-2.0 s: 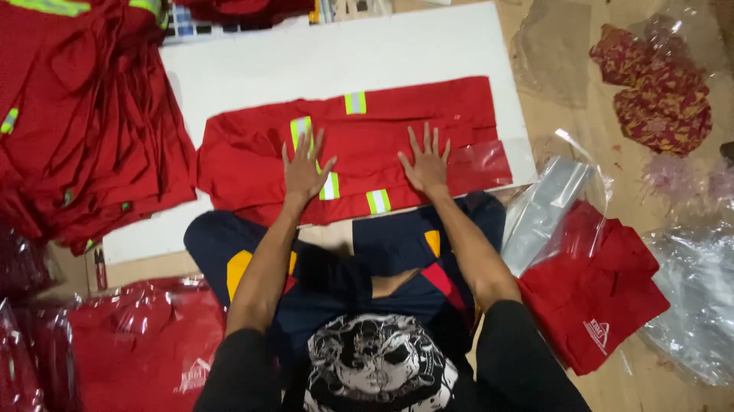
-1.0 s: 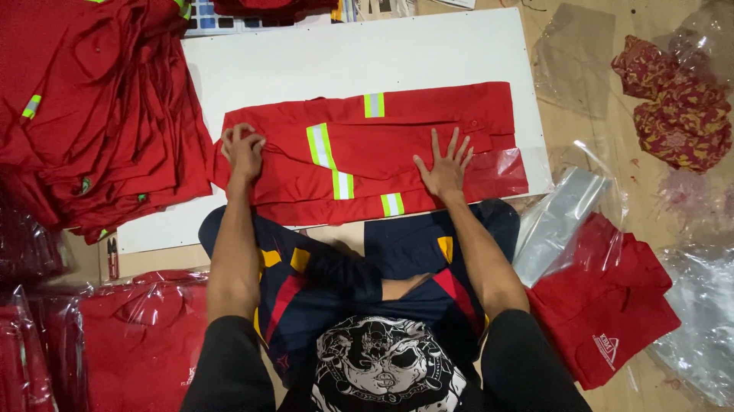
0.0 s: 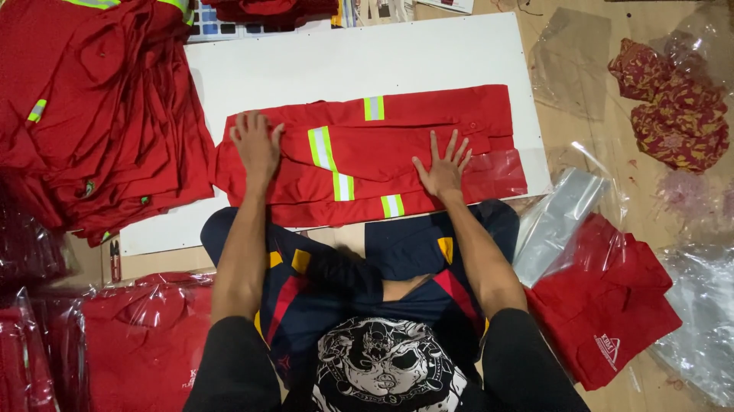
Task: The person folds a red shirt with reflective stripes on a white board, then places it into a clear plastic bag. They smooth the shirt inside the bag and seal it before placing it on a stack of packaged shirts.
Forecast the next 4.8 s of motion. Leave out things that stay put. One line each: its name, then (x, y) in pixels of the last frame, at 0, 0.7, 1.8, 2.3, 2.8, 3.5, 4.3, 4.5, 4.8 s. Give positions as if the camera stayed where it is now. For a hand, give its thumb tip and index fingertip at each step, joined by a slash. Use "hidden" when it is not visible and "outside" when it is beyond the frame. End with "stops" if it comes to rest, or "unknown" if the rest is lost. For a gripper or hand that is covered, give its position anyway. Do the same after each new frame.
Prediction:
clear plastic bag: (550, 200) (550, 200) (550, 200) (550, 200) (559, 204) (572, 227) (599, 230) stops
left hand: (283, 126)/(268, 127) (343, 158)/(322, 129) (343, 159)/(324, 130) (345, 159)/(325, 130) (370, 166)/(363, 137) (407, 183)/(416, 164) (433, 187)/(440, 167) (429, 184)/(442, 167) (426, 177)/(431, 157)
right hand: (412, 158)/(432, 133) (390, 150)/(406, 121) (402, 136)/(429, 113) (434, 131)/(460, 112) (488, 165)/(504, 147) (499, 204)/(535, 183) (482, 143)/(487, 144) (487, 152)/(491, 152) (487, 146)/(492, 133)

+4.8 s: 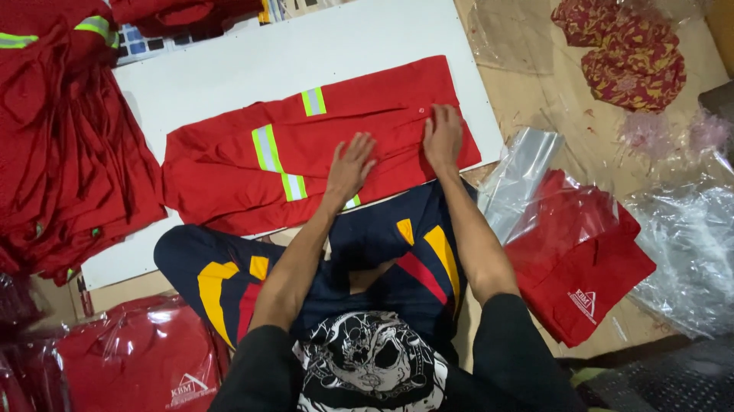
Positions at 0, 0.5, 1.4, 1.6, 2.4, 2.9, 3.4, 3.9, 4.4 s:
red shirt with reflective stripes: (322, 149) (323, 151) (320, 149) (321, 150) (320, 151) (319, 152) (316, 152) (312, 158) (302, 159)
left hand: (375, 162)/(376, 140) (360, 160)/(353, 134) (415, 171)/(419, 149) (414, 171)/(418, 149) (414, 171)/(418, 149) (415, 172)/(419, 149) (416, 171)/(419, 149) (391, 138)/(393, 117) (389, 95)/(374, 81)
right hand: (429, 120)/(431, 106) (431, 123)/(446, 107) (429, 125)/(448, 101) (435, 124)/(455, 103) (432, 120)/(454, 94) (428, 118)/(438, 88) (429, 122)/(442, 83) (419, 122)/(407, 85) (405, 147)/(398, 110)

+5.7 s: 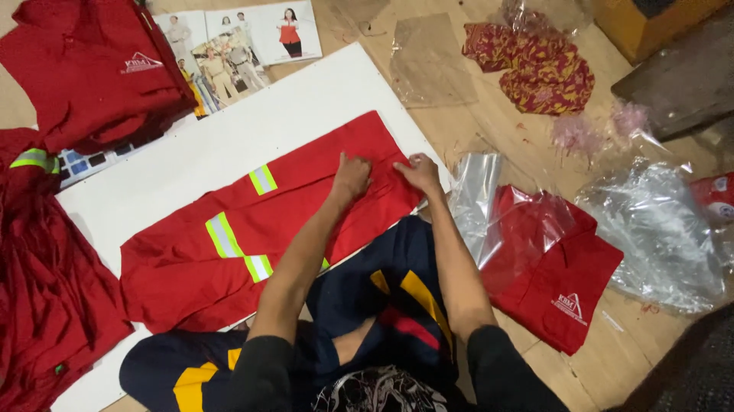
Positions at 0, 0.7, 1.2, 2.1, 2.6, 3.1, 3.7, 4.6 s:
red shirt with reflective stripes: (275, 229) (276, 221) (272, 217) (272, 221) (266, 221) (257, 224) stops
left hand: (372, 181)/(368, 168) (368, 191)/(368, 169) (348, 160)/(358, 144) (358, 130)/(376, 126) (349, 131)/(354, 137) (305, 161)/(321, 162) (289, 187)/(315, 167) (330, 126)/(320, 121)
right hand: (394, 164)/(409, 161) (393, 179)/(384, 147) (390, 183)/(373, 149) (383, 176)/(400, 177) (370, 183)/(384, 182) (341, 215)/(337, 202) (322, 238)/(314, 213) (313, 204)/(319, 177)

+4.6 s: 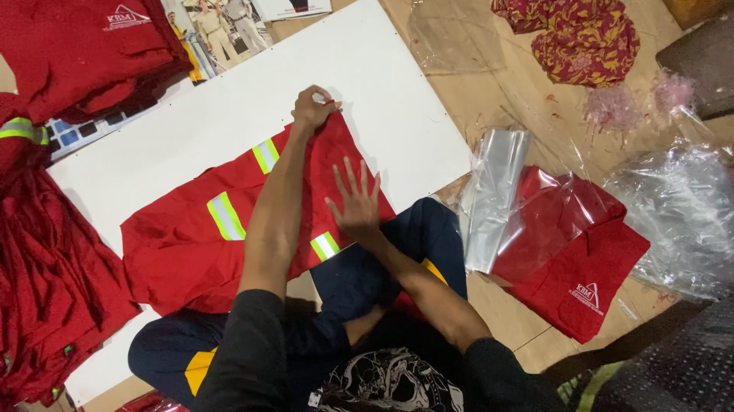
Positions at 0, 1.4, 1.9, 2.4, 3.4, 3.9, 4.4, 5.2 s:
red shirt with reflective stripes: (262, 213) (263, 217) (263, 220) (262, 222) (262, 218) (262, 218) (259, 220) (287, 199)
left hand: (341, 104)/(331, 99) (311, 137)/(292, 132) (319, 156)/(293, 144) (325, 159)/(292, 145) (326, 162)/(305, 144) (333, 152)/(323, 130) (336, 162)/(331, 144) (340, 173)/(321, 149)
right hand: (324, 196)/(331, 166) (336, 196)/(341, 166) (338, 194)/(344, 165) (332, 207)/(330, 177) (328, 189)/(323, 163) (329, 189)/(327, 167) (365, 161)/(368, 144) (375, 145)/(382, 131)

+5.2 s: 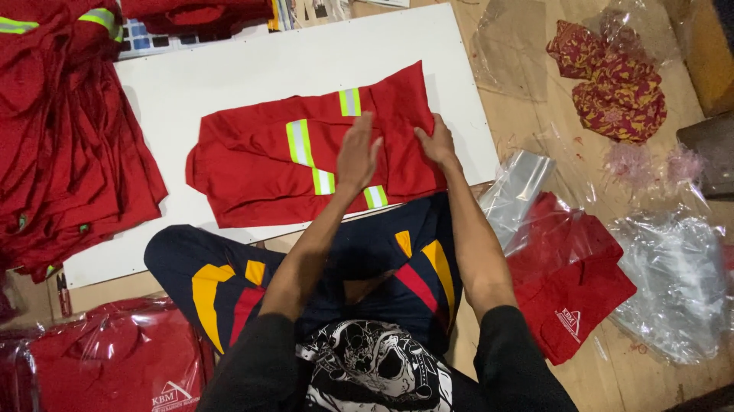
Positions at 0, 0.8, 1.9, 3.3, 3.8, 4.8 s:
red shirt with reflective stripes: (321, 154) (285, 150) (258, 144) (288, 154) stops
left hand: (382, 140)/(371, 113) (315, 92)/(326, 93) (246, 103)/(249, 98) (258, 138)/(240, 133) (258, 143)/(236, 139) (255, 154)/(222, 147)
right hand: (416, 128)/(425, 118) (335, 119)/(349, 92) (332, 190)/(331, 153) (365, 186)/(345, 157) (364, 187)/(334, 166) (300, 157)/(303, 128)

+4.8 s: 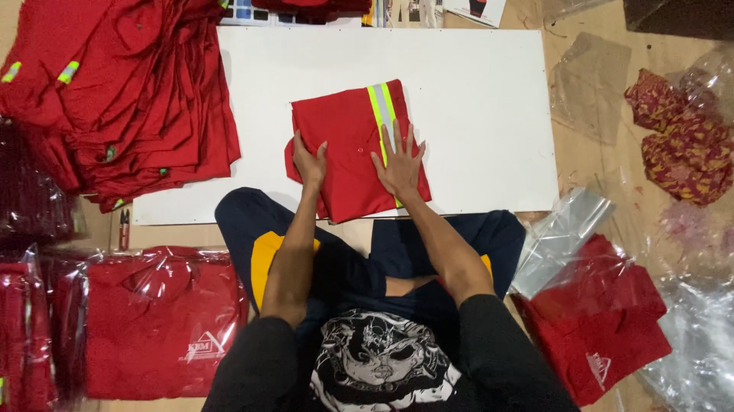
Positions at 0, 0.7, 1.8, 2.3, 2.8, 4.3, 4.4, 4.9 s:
red shirt with reflective stripes: (358, 149) (360, 151) (393, 156) (389, 146) (389, 144) (391, 169) stops
left hand: (326, 141)/(298, 128) (315, 149)/(295, 150) (317, 117)/(315, 109) (332, 152)/(309, 143) (336, 168)/(318, 154) (344, 114)/(339, 119) (346, 112)/(340, 112) (338, 116)/(336, 118)
right hand: (372, 152)/(381, 125) (295, 204)/(328, 167) (460, 146)/(464, 130) (440, 156)/(460, 147) (434, 160)/(451, 158) (453, 124)/(453, 131) stops

